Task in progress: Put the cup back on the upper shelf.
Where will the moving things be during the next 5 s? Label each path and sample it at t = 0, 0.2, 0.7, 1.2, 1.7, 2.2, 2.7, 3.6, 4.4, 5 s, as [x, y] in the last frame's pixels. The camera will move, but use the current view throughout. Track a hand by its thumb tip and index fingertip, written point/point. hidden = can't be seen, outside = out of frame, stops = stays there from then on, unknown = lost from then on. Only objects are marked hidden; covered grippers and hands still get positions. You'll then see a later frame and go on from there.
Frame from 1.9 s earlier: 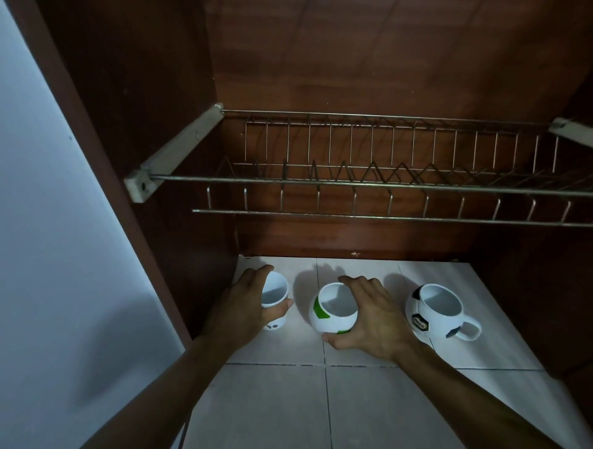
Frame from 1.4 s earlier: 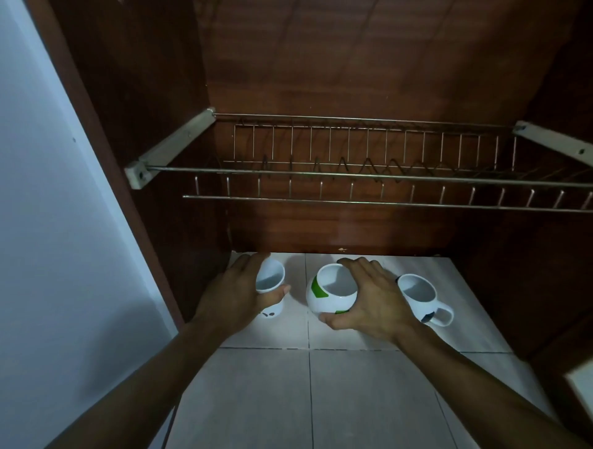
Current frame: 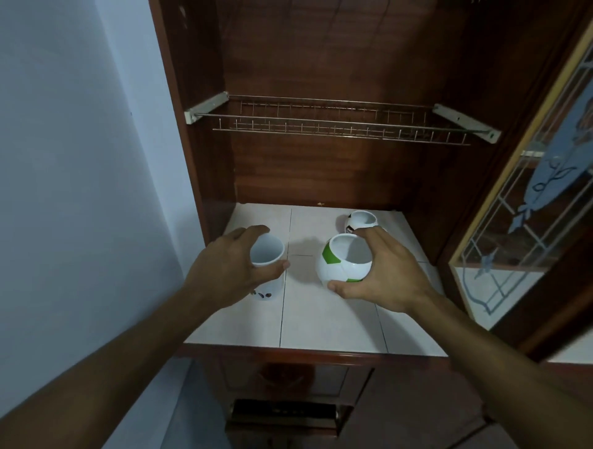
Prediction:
tall white mug with coffee bean print: [267, 266] [271, 286] [285, 342] [386, 420] outside outside outside [583, 270] [515, 226] [469, 217]
round green and white soccer ball mug: [345, 261] [353, 278] [396, 336] [520, 395] outside outside outside outside [562, 232] [509, 222]
left hand: [291, 261]/[266, 230] [297, 284]/[270, 247] [328, 356]/[291, 293] outside/[396, 365] outside/[552, 408] outside outside outside [559, 213]/[521, 203] [500, 206]/[469, 196]
right hand: [329, 283]/[350, 231] [337, 307]/[358, 249] [385, 387]/[405, 303] outside/[546, 358] outside outside outside outside [572, 239]/[589, 221] [519, 226]/[525, 212]

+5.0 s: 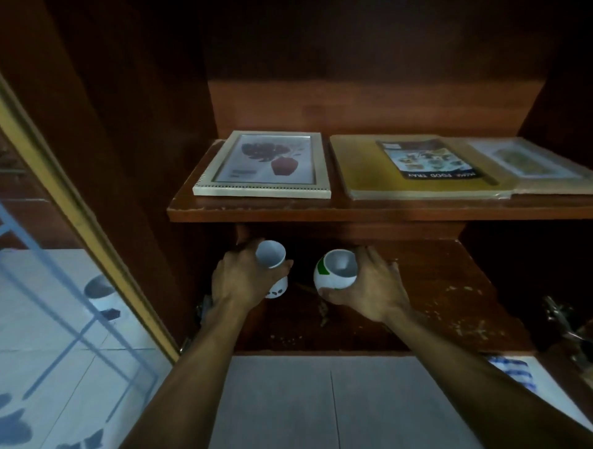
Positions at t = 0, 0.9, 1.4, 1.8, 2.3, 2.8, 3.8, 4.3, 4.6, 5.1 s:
left hand: [293, 260]/[266, 241] [287, 253]/[261, 240] [293, 259]/[259, 231] [293, 266]/[255, 230] [299, 291]/[286, 241] [308, 310]/[301, 253] outside/[320, 375] outside outside unknown
right hand: [320, 292]/[347, 261] [314, 277]/[343, 245] [314, 278]/[344, 245] [322, 266]/[346, 246] [325, 285]/[338, 236] [332, 317]/[348, 255] outside/[417, 366] outside outside unknown

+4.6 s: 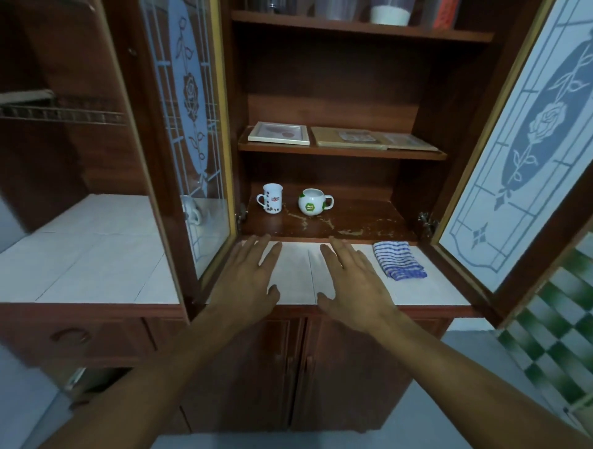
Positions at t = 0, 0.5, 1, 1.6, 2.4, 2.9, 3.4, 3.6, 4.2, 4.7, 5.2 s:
left hand: [279, 283]/[277, 237] [228, 337]/[235, 282] [79, 390]/[82, 314] [1, 374]/outside [27, 287]/[24, 233] [69, 249]/[70, 208] [99, 224]/[103, 191] [117, 218]/[119, 186] [156, 200]/[158, 180] [178, 196]/[182, 185] [183, 201]/[191, 196]
right hand: [313, 290]/[321, 239] [273, 343]/[279, 277] [133, 394]/[154, 309] [61, 369]/[79, 290] [59, 294]/[80, 237] [96, 256]/[114, 211] [118, 233]/[140, 200] [134, 224]/[156, 195] [163, 214]/[184, 191] [161, 212]/[191, 198] [160, 214]/[190, 202]

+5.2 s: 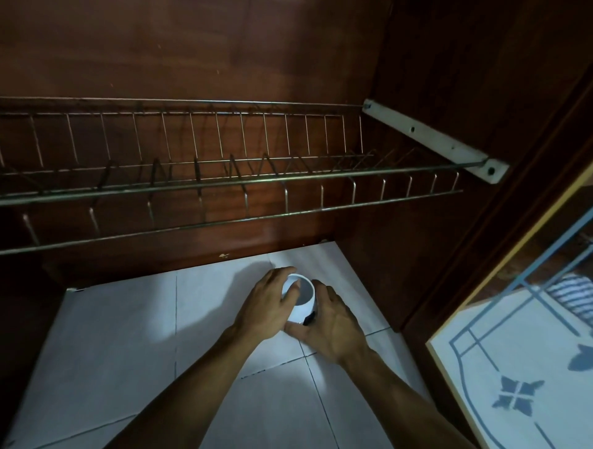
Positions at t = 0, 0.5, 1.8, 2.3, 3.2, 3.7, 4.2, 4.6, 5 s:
round black and white soccer ball mug: [298, 299] [299, 300] [332, 398] outside hidden hidden hidden outside outside
left hand: [294, 282]/[296, 267] [293, 283]/[295, 269] [317, 371]/[312, 337] outside/[353, 428] unknown
right hand: [278, 325]/[303, 281] [280, 326]/[306, 280] outside/[330, 378] outside unknown

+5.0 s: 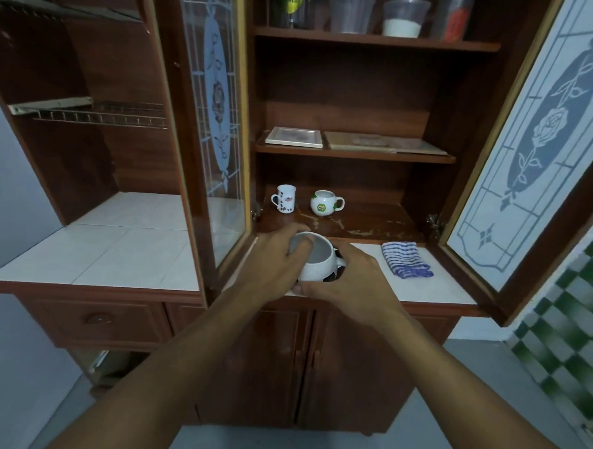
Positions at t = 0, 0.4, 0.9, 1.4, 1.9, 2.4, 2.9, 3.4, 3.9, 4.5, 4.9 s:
round black and white soccer ball mug: [316, 257] [357, 244] [383, 231] [396, 216] [387, 207] [385, 203] [384, 201] stops
left hand: [309, 234]/[312, 231] [352, 225]/[355, 223] [378, 214]/[380, 211] [391, 201]/[391, 200] [383, 196]/[384, 194] [382, 194]/[382, 192] [383, 193]/[379, 194] [381, 193]/[380, 195] [380, 196]/[379, 194] [374, 202]/[373, 193] [370, 207]/[366, 195]
right hand: [292, 286]/[313, 244] [341, 267]/[355, 230] [370, 247]/[382, 223] [385, 227]/[393, 207] [377, 216]/[385, 201] [378, 211]/[384, 197] [375, 208]/[382, 199] [374, 209]/[382, 200] [374, 209]/[382, 199] [379, 207]/[390, 186] [378, 216]/[384, 192]

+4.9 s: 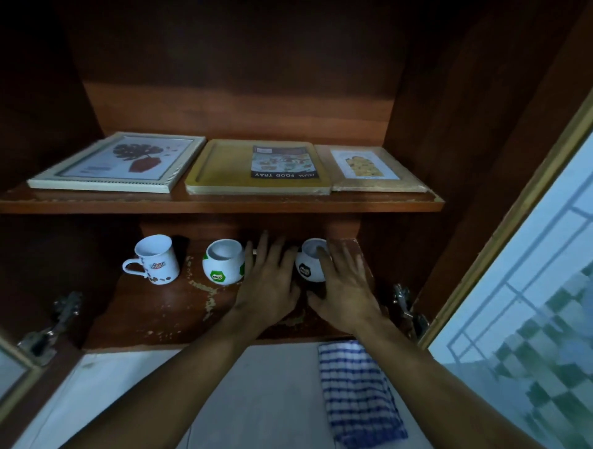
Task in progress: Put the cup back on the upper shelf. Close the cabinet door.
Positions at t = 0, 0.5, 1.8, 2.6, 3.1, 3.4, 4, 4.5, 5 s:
wood-framed glass cabinet door with rose design: [14, 375] [14, 375] [14, 375] [14, 375] outside outside outside [47, 169] [121, 131]
left hand: [292, 284]/[289, 252] [266, 329]/[269, 283] unknown
right hand: [309, 295]/[319, 248] [294, 333]/[311, 272] unknown

